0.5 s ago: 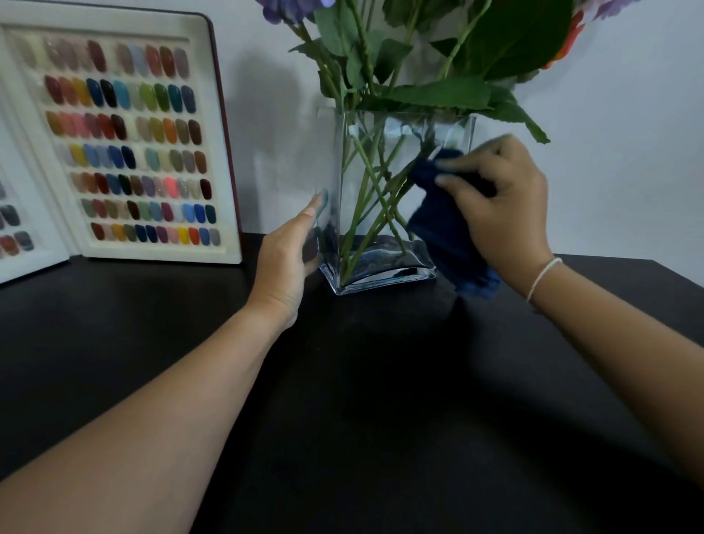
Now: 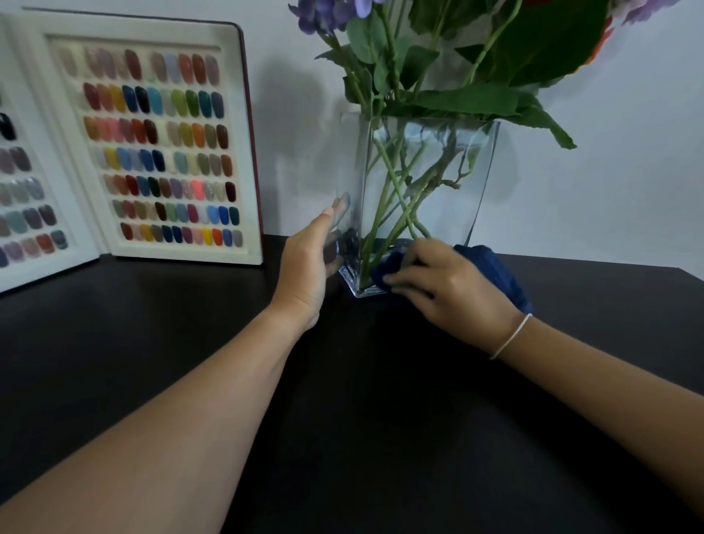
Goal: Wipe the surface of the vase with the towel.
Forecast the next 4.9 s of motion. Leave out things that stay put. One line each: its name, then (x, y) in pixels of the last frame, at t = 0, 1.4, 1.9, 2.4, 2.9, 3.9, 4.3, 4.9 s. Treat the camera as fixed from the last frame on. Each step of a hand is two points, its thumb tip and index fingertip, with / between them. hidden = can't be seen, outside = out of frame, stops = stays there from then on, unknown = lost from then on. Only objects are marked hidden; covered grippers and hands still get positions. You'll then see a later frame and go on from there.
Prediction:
dark blue towel: (475, 268) (406, 303) (419, 304) (471, 299) (404, 307) (451, 307) (443, 298) (503, 270)
left hand: (329, 209)/(353, 193) (329, 205)/(354, 195) (330, 206)/(352, 192) (332, 206)/(352, 188) (332, 206)/(353, 189) (345, 205)/(357, 192) (339, 209)/(352, 188) (374, 231)/(350, 195)
right hand: (396, 284)/(389, 274) (383, 290)/(372, 283) (405, 287)/(392, 284) (445, 309)/(434, 276) (378, 313)/(362, 288) (426, 313)/(408, 295) (423, 296)/(406, 282) (486, 274)/(476, 252)

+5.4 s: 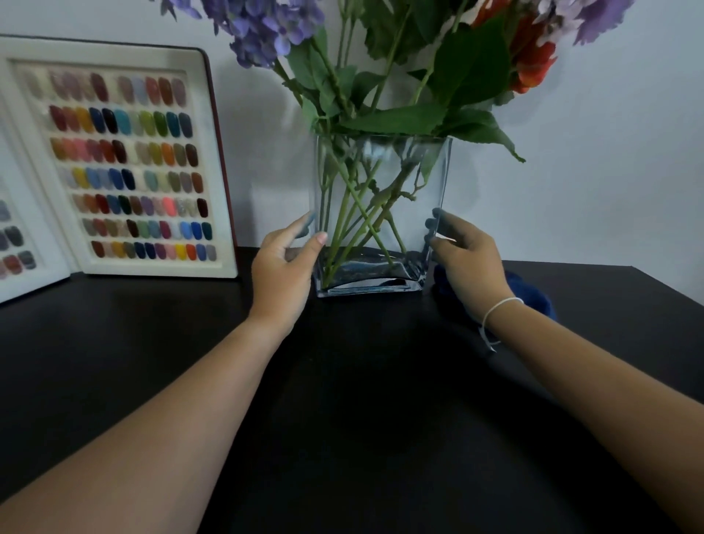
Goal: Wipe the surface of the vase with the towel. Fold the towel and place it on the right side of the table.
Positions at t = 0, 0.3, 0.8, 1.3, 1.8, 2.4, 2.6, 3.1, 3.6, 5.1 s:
dark blue towel: (517, 294) (517, 294) (517, 294) (517, 294) (491, 297) outside hidden hidden hidden hidden
glass vase with flowers: (376, 211) (368, 208) (368, 209) (374, 208) (397, 207) stops
left hand: (323, 234)/(311, 206) (314, 227)/(308, 215) (314, 227)/(310, 214) (316, 230)/(306, 214) (321, 258)/(313, 234) (462, 417)/(457, 390) (519, 464)/(543, 471) (672, 414)/outside unknown
right hand: (434, 238)/(432, 206) (428, 246)/(426, 209) (428, 248)/(429, 208) (438, 256)/(436, 217) (482, 290)/(485, 280) (558, 443)/(550, 417) (600, 514)/(594, 487) outside unknown

